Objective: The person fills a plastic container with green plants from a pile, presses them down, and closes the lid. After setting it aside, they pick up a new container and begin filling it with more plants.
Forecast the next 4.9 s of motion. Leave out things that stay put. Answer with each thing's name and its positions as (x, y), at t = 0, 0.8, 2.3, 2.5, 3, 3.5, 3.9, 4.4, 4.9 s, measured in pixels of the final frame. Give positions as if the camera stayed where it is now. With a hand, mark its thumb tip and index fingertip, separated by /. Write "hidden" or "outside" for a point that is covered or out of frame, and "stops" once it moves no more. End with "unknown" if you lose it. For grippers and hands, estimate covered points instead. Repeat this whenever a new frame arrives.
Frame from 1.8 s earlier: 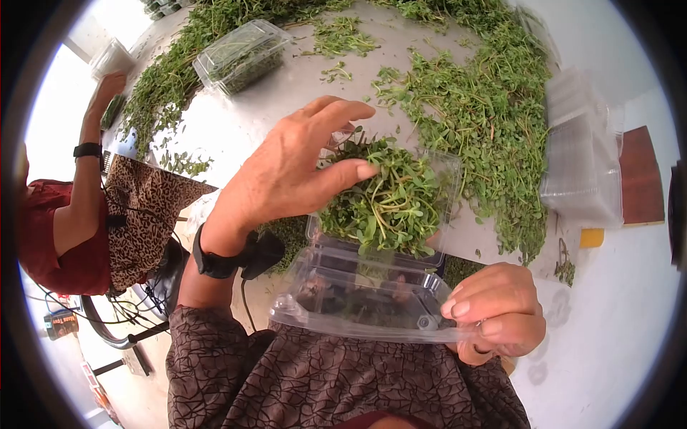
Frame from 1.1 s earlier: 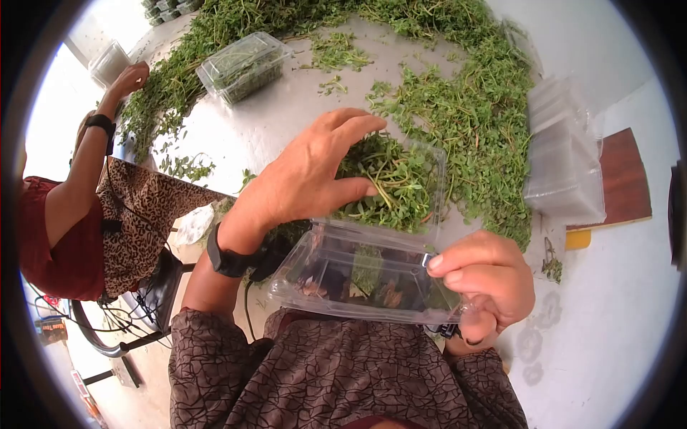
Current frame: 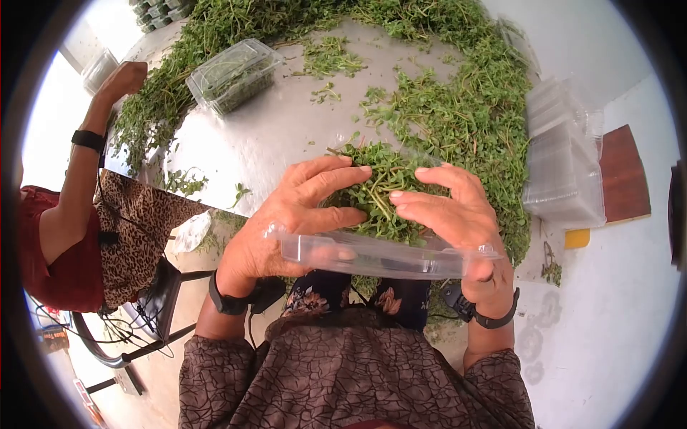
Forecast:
clear plastic clamshell container of greens: (381, 217) (372, 240) (380, 233) (378, 231) (366, 231) (386, 227) stops
left hand: (349, 261)/(355, 218) (349, 248)/(358, 221) (338, 233)/(343, 215) (342, 238)/(342, 212) (344, 230)/(336, 191) (342, 226)/(348, 196) (351, 237)/(348, 198) (350, 239)/(349, 198) (345, 237)/(346, 200)
right hand: (484, 282)/(408, 203) (407, 219)/(412, 150) (430, 217)/(428, 182) (413, 215)/(412, 160) (363, 201)/(350, 149) (414, 177)/(396, 139) (483, 187)/(479, 155) (503, 169)/(504, 170) (512, 162)/(522, 168)

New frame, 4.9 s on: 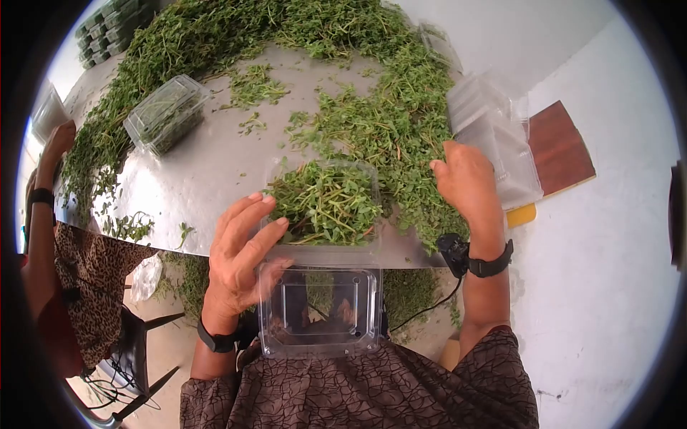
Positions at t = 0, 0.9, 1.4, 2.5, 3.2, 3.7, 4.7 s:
clear plastic clamshell container of greens: (324, 247) (321, 248) (317, 251) (316, 247) (309, 247) (323, 253) (319, 256)
long green plant sprig: hidden (376, 151) (327, 210) hidden hidden hidden hidden
left hand: (287, 259)/(282, 224) (287, 259)/(281, 221) (296, 267)/(297, 223) (302, 276)/(299, 224) (308, 283)/(295, 215) (310, 281)/(298, 219) (306, 276)/(283, 203)
right hand: (438, 160)/(448, 163) (427, 187)/(419, 171) (368, 235)/(368, 233) (361, 260)/(338, 231) (319, 252)/(305, 207) (404, 236)/(392, 190) (407, 256)/(405, 216)

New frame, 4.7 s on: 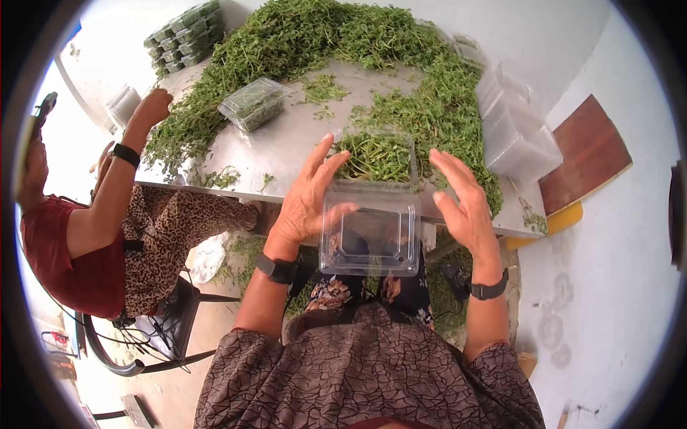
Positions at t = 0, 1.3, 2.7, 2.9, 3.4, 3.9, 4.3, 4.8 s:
clear plastic clamshell container of greens: (371, 193) (378, 153) (380, 147) (382, 146) (382, 150) (379, 154) (372, 154) (368, 157)
left hand: (360, 210)/(346, 152) (320, 177)/(327, 142) (326, 146)/(341, 141) (331, 141)/(343, 135) (340, 135)/(343, 130) (335, 155)/(332, 126) (331, 159)/(329, 136) (333, 156)/(333, 144)
right hand: (438, 192)/(434, 158) (420, 184)/(417, 183) (414, 184)/(415, 186) (417, 182)/(416, 183) (427, 180)/(420, 168) (427, 152)/(434, 139) (425, 144)/(431, 131) (424, 152)/(427, 143)

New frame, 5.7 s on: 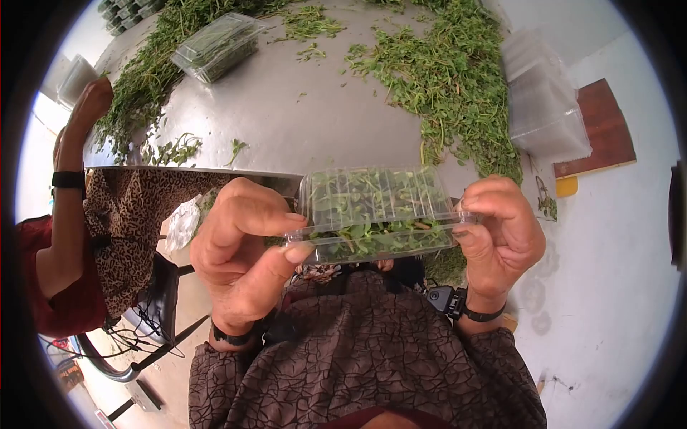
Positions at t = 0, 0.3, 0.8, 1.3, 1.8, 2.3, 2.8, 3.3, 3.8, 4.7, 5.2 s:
clear plastic clamshell container of greens: (376, 214) (373, 264) (380, 310) (375, 323) (378, 313) (372, 286) (375, 284) (379, 281) (377, 260) (349, 116) (306, 90)
left hand: (302, 253)/(292, 225) (293, 307)/(280, 289) (300, 348)/(284, 346) (299, 352)/(287, 360) (301, 336)/(288, 341) (303, 300)/(298, 290) (293, 297)/(299, 284) (303, 294)/(304, 288) (307, 255)/(309, 245) (328, 203)/(293, 150) (296, 140)/(303, 103)
right hand: (449, 227)/(469, 201) (451, 285)/(478, 258) (450, 344)/(487, 317) (451, 360)/(484, 334) (458, 348)/(480, 323) (458, 293)/(469, 289) (457, 286)/(467, 279) (460, 274)/(470, 268) (444, 248)/(456, 243) (415, 150)/(406, 139) (380, 166)/(378, 139)

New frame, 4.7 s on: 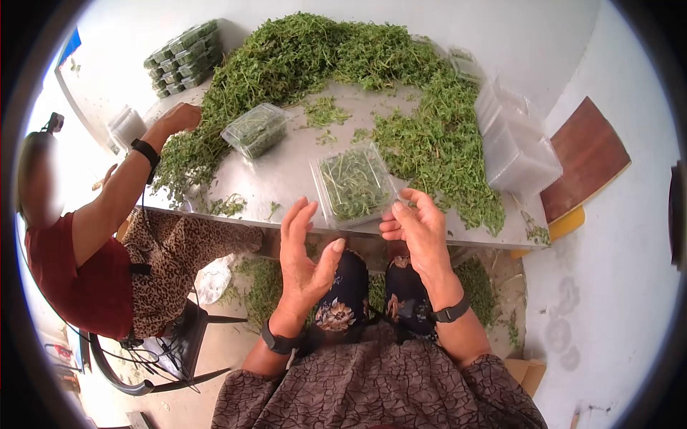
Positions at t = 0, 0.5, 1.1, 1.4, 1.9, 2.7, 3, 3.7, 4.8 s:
clear plastic clamshell container of greens: (353, 184) (323, 166) (300, 139) stops
left hand: (336, 240)/(312, 203) (316, 201)/(318, 174) (313, 182)/(314, 158) (324, 189)/(321, 167) (326, 192)/(322, 166) (323, 190)/(320, 168) (325, 190)/(320, 171) (323, 189)/(319, 170) (306, 199)/(306, 170)
right hand: (398, 201)/(394, 196) (375, 217)/(374, 198) (377, 224)/(374, 213) (407, 224)/(402, 209) (528, 167)/(534, 151) (459, 208)/(465, 191) (450, 216)/(454, 202) (454, 217)/(456, 203) (419, 94)/(439, 77)

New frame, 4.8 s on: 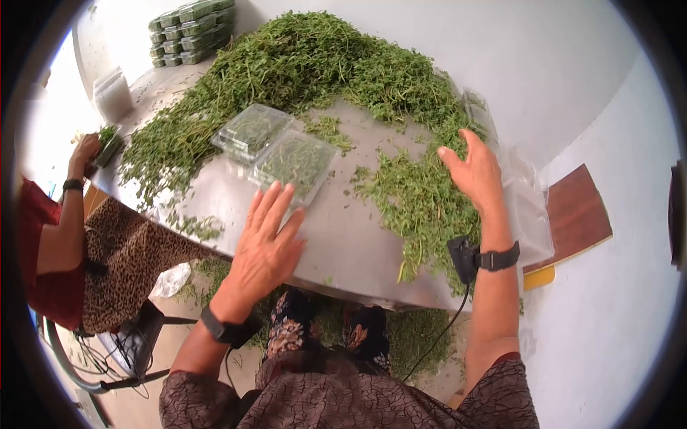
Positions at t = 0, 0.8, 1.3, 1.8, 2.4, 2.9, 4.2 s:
clear plastic clamshell container of greens: (295, 166) (295, 166) (295, 166) (295, 166) (295, 166) (295, 166) (311, 173)
bunch of leafy green plants: (408, 97) (408, 97) (387, 97) (389, 101) (379, 115) (393, 126) (393, 126)
left hand: (294, 243)/(301, 214) (285, 268)/(279, 216) (280, 283)/(272, 239) (275, 277)/(269, 234) (282, 254)/(279, 212) (284, 234)/(259, 187) (323, 197)/(285, 152)
right hand: (443, 151)/(465, 135) (391, 76)/(421, 57) (381, 85)/(405, 66) (401, 92)/(400, 81) (405, 140)/(404, 116) (379, 215)/(383, 183) (362, 262)/(367, 241)

